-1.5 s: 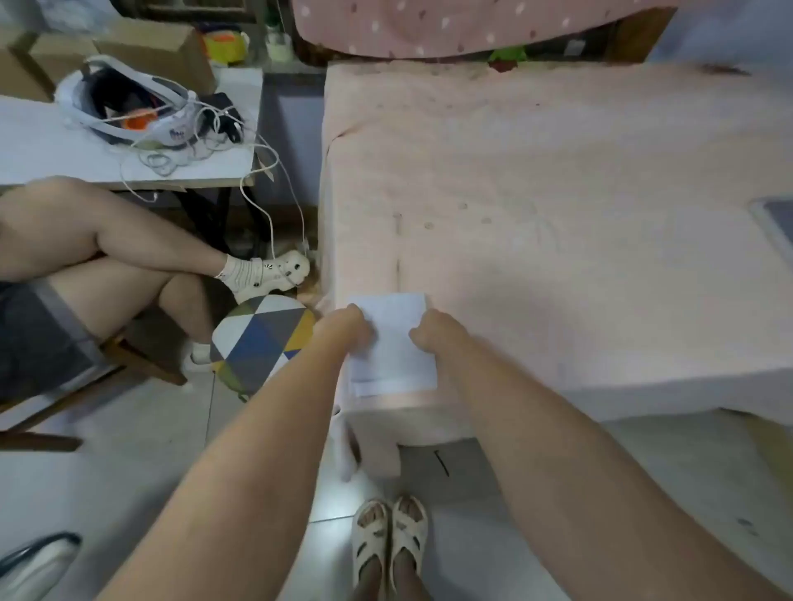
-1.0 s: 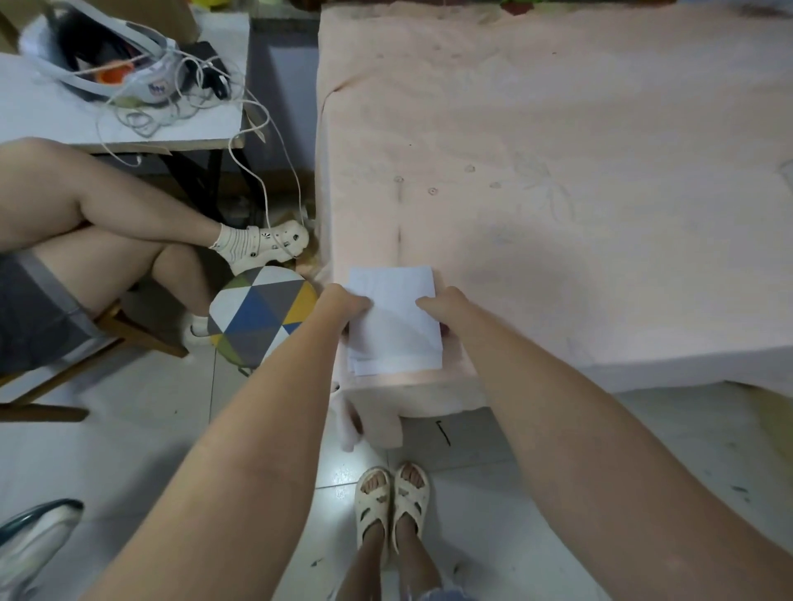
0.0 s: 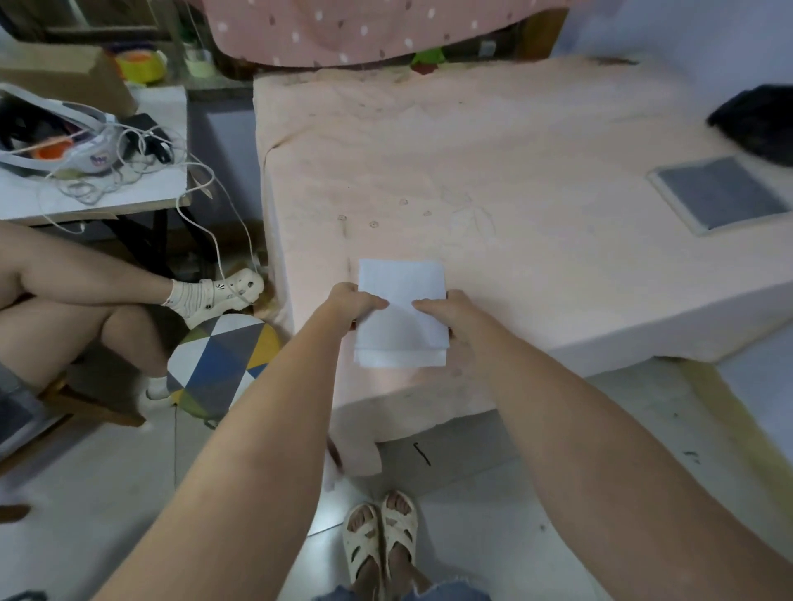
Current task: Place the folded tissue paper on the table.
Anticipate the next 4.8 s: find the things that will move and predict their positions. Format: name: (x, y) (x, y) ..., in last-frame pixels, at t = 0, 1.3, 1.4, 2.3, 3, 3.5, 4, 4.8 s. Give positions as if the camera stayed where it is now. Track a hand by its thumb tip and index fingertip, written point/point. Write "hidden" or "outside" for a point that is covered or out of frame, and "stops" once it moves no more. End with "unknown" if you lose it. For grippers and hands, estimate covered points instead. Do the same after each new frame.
white folded tissue paper: (401, 312) (699, 380) (716, 386) outside outside outside outside (717, 170)
left hand: (391, 304)/(372, 299) (696, 362)/(680, 350) (715, 368)/(699, 355) outside outside outside outside (711, 159)/(689, 160)
right hand: (411, 303)/(420, 306) (723, 374)/(720, 384) (741, 380)/(740, 391) outside outside outside outside (735, 164)/(726, 170)

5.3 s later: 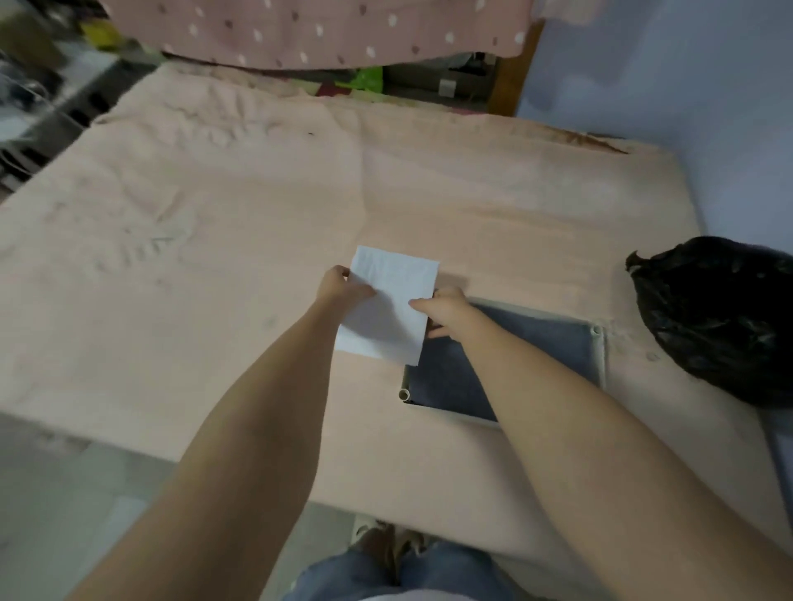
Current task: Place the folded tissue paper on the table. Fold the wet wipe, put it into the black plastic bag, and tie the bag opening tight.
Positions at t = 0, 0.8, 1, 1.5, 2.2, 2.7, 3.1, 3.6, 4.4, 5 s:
white folded tissue paper: (387, 305) (361, 320) (362, 322) (361, 318) (356, 322) stops
gray wet wipe: (508, 366) (508, 366) (508, 366) (508, 366) (508, 366) (508, 366) (508, 366) (508, 366) (487, 364) (500, 361)
left hand: (372, 290)/(354, 277) (346, 307)/(331, 293) (347, 307)/(331, 295) (349, 327)/(343, 300) (374, 332)/(371, 304) (468, 377)/(461, 340) (474, 385)/(460, 356) (497, 395)/(502, 361) (600, 369)/(572, 351) (527, 340)/(521, 333)
right hand: (410, 304)/(415, 302) (385, 321)/(396, 318) (391, 322)/(399, 318) (348, 327)/(367, 295) (405, 337)/(423, 305) (533, 392)/(555, 367) (561, 417)/(576, 388) (586, 441)/(592, 426) (570, 442)/(593, 437) (516, 415)/(537, 375)

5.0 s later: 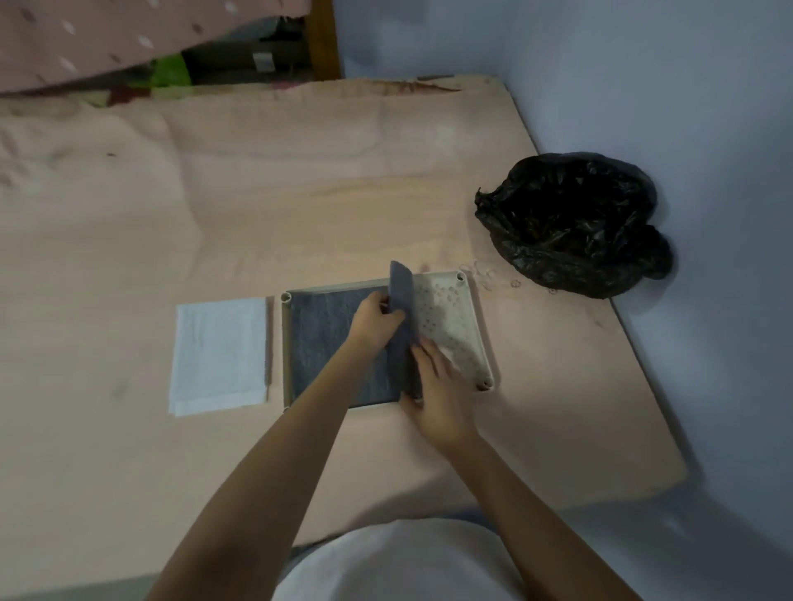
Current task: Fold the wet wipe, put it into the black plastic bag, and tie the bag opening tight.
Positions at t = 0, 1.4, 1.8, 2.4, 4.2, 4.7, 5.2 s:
gray wet wipe: (378, 341) (355, 348) stops
left hand: (397, 311)/(392, 304) (385, 329)/(369, 304) (386, 332)/(361, 305) (379, 335)/(356, 299) (366, 413)/(382, 378) (317, 372)/(326, 346) (291, 328)/(292, 319)
right hand: (402, 388)/(412, 342) (379, 324)/(384, 296) (383, 321)/(388, 293) (395, 334)/(399, 300) (415, 402)/(391, 384) (377, 380)/(383, 384) (308, 383)/(306, 372)

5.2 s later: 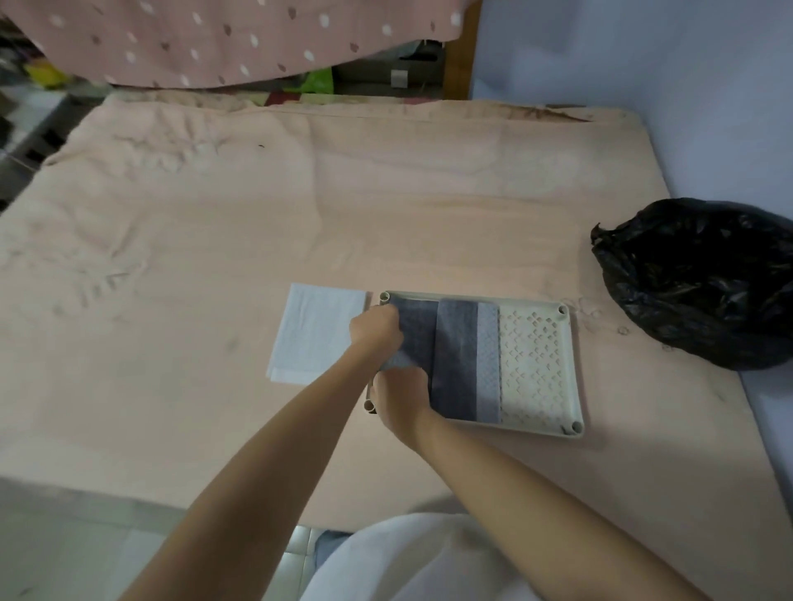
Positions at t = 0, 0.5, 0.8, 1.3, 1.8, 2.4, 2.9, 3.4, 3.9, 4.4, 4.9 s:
gray wet wipe: (439, 358) (442, 359) (447, 355) (473, 357) (479, 358) (481, 360) (479, 361) (481, 357) (479, 359) (466, 358) (465, 359)
left hand: (385, 326)/(385, 318) (387, 324)/(381, 311) (416, 291)/(399, 312) (468, 345)/(475, 325) (481, 370)/(476, 326) (488, 362)/(478, 323) (482, 350)/(473, 309) (480, 382)/(473, 333) (471, 394)/(470, 343) (460, 403)/(456, 343) (446, 359)/(429, 339)
right hand: (391, 382)/(389, 371) (386, 379)/(389, 393) (399, 371)/(412, 392) (488, 389)/(499, 409) (483, 385)/(493, 345) (487, 358)/(493, 317) (483, 358)/(490, 313) (492, 392)/(480, 351) (496, 404)/(482, 366) (498, 417)/(474, 402) (474, 355)/(494, 356)

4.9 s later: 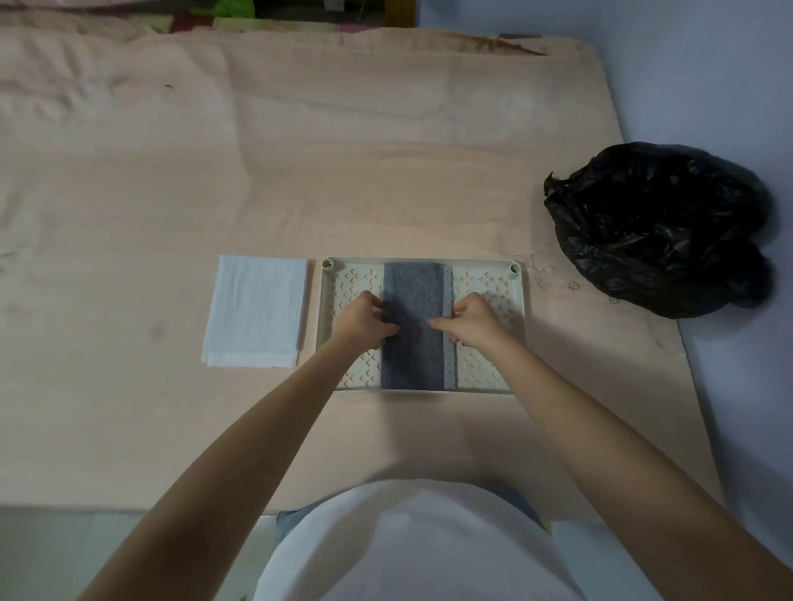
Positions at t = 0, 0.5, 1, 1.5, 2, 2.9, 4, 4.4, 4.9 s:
gray wet wipe: (418, 326) (419, 323) (422, 321) (424, 323) (428, 332) (431, 345) (423, 340) (424, 340) (417, 342)
left hand: (398, 327)/(380, 307) (401, 325)/(386, 309) (373, 277)/(386, 305) (397, 293)/(393, 305) (397, 327)/(402, 312) (419, 350)/(419, 310) (410, 350)/(408, 303) (422, 341)/(413, 295) (419, 348)/(411, 301)
right hand: (426, 322)/(447, 321) (439, 323)/(450, 312) (465, 281)/(452, 309) (444, 286)/(443, 307) (449, 344)/(451, 306) (444, 375)/(426, 346) (432, 361)/(421, 326) (433, 361)/(417, 330) (417, 344)/(421, 303)

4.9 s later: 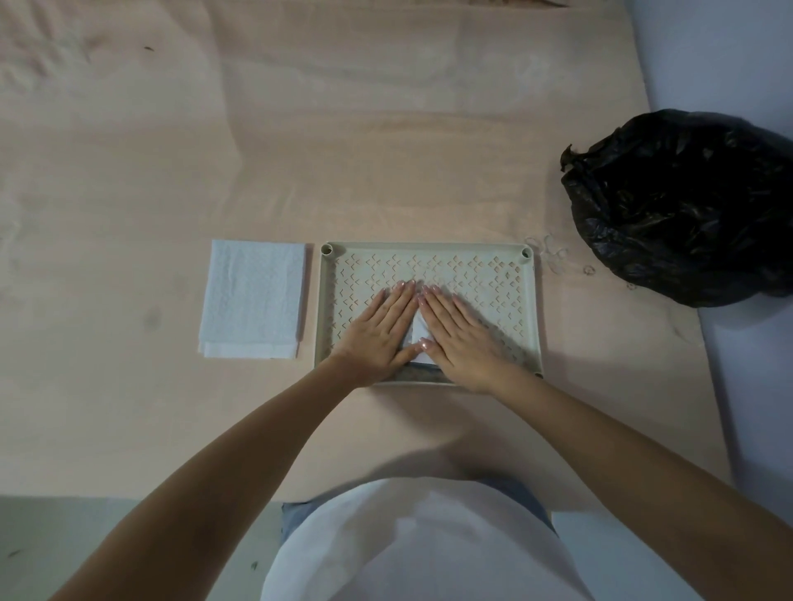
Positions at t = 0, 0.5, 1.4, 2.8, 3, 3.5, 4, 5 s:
gray wet wipe: (421, 335) (417, 330) (431, 318) (700, 232) (698, 213) (676, 214) (653, 230) (678, 228)
left hand: (423, 342)/(415, 290) (420, 338)/(408, 285) (418, 324)/(398, 312) (667, 214)/(644, 208) (653, 201)/(637, 219) (633, 214)/(631, 182) (635, 249)/(648, 215) (656, 181)/(650, 168)
right hand: (422, 337)/(426, 293) (424, 337)/(427, 292) (444, 317)/(457, 311) (704, 245)/(707, 249) (708, 224)/(708, 233) (690, 233)/(700, 223) (637, 255)/(655, 224) (750, 270)/(766, 250)

